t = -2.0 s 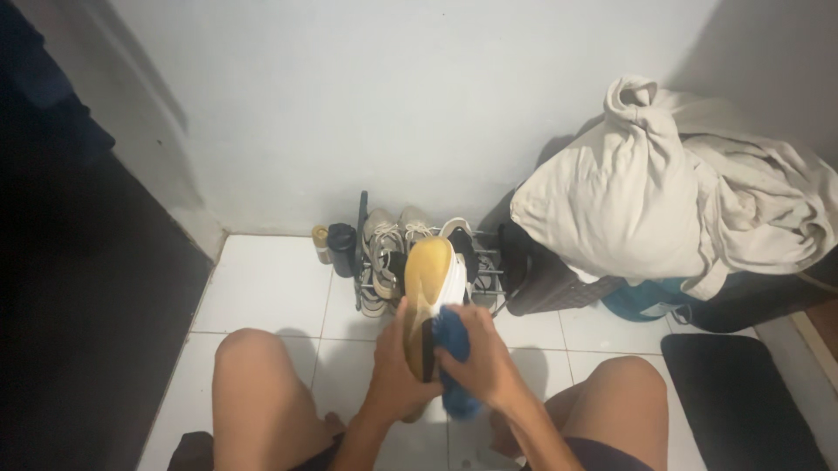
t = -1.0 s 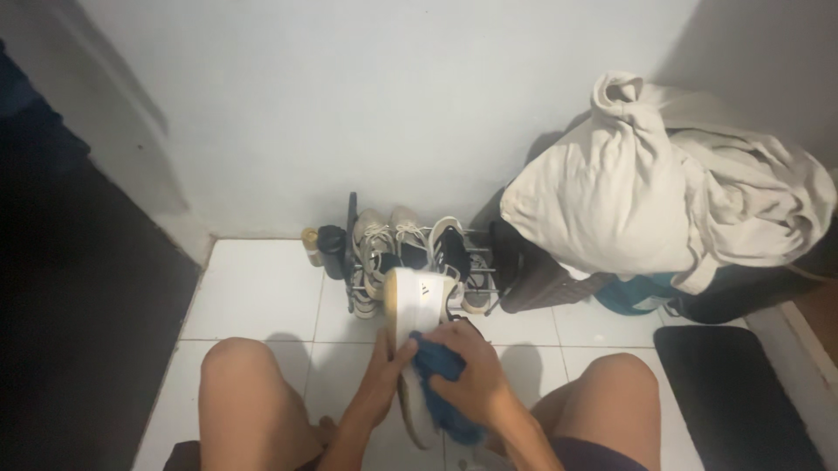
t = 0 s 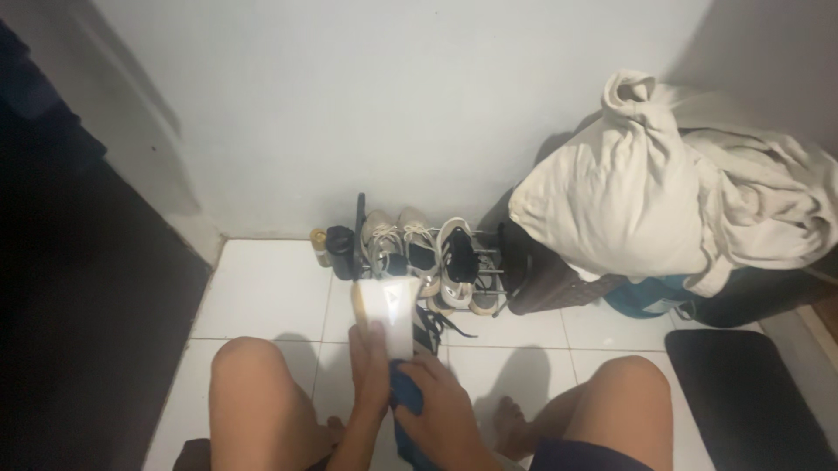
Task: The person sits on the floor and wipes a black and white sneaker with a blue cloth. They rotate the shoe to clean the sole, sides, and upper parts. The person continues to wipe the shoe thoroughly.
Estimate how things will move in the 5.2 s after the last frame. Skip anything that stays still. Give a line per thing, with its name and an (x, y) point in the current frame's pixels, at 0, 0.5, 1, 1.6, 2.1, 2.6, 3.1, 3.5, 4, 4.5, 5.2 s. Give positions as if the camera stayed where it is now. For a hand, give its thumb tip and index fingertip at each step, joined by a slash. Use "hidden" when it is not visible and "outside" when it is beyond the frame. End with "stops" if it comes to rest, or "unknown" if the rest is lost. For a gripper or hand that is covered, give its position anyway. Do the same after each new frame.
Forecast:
black and white sneaker: (399, 351) (411, 350) (425, 355) (424, 349) (423, 347) (425, 342) (406, 322) (410, 326) (430, 331) (446, 322) (431, 296)
blue cloth: (410, 408) (443, 406) (464, 374) (457, 394) (454, 395) (457, 396) (476, 406) (442, 370) (456, 397) (465, 400) (459, 373)
left hand: (375, 326)/(376, 325) (405, 332)/(382, 324) (432, 366)/(398, 310) (434, 366)/(405, 315) (437, 373)/(405, 320) (439, 362)/(401, 309) (403, 334)/(361, 303) (424, 350)/(385, 308) (436, 365)/(400, 308) (441, 370)/(413, 300) (419, 341)/(399, 304)
right hand: (401, 407)/(403, 367) (437, 391)/(445, 355) (459, 347)/(467, 312) (451, 373)/(454, 335) (449, 377)/(446, 337) (449, 367)/(440, 326) (474, 375)/(473, 342) (440, 346)/(444, 308) (468, 358)/(482, 310) (463, 356)/(461, 334) (436, 340)/(458, 311)

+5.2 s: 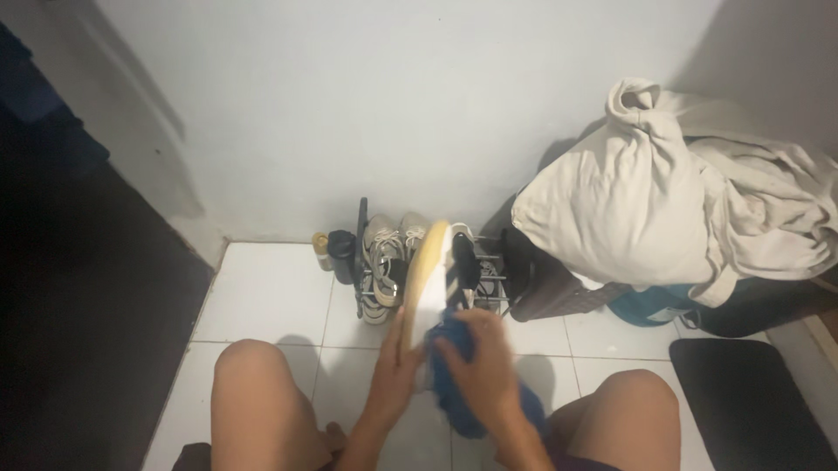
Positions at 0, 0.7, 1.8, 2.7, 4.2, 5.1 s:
black and white sneaker: (433, 301) (438, 296) (448, 315) (435, 307) (419, 364) (407, 370)
blue cloth: (461, 379) (458, 371) (466, 407) (461, 352) (489, 417) (426, 399)
left hand: (421, 346)/(401, 309) (434, 357)/(406, 312) (434, 375)/(417, 322) (431, 373)/(404, 330) (387, 330)/(368, 292) (400, 341)/(402, 315)
right hand: (438, 345)/(460, 316) (453, 331)/(451, 305) (457, 368)/(455, 343) (468, 301)/(475, 280) (460, 401)/(464, 363) (423, 359)/(431, 327)

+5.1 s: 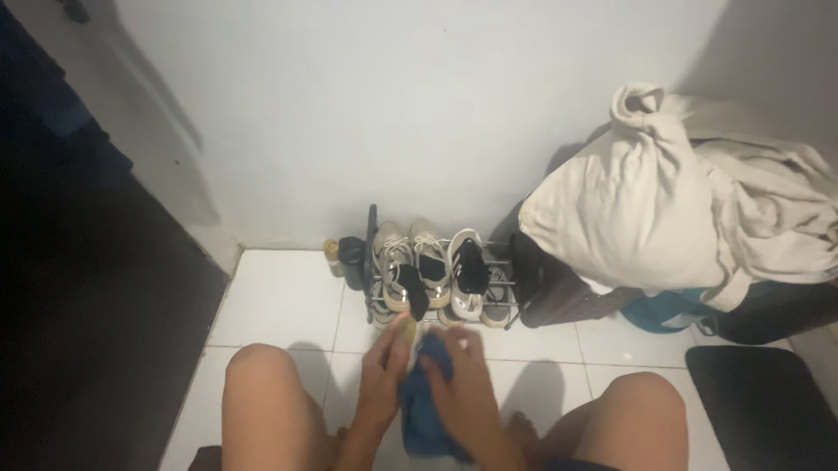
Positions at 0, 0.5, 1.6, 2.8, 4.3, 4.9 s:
black and white sneaker: (411, 373) (421, 394) (441, 393) (426, 383) (430, 398) (425, 396)
blue cloth: (429, 400) (448, 404) (489, 379) (476, 412) (461, 388) (470, 433)
left hand: (404, 344)/(407, 318) (404, 340)/(419, 324) (430, 297)/(448, 313) (401, 298)/(409, 314) (403, 327)/(412, 335) (388, 335)/(396, 339)
right hand: (427, 362)/(434, 330) (439, 352)/(443, 324) (480, 329)/(480, 307) (465, 362)/(466, 358) (455, 340)/(463, 329) (435, 420)/(451, 356)

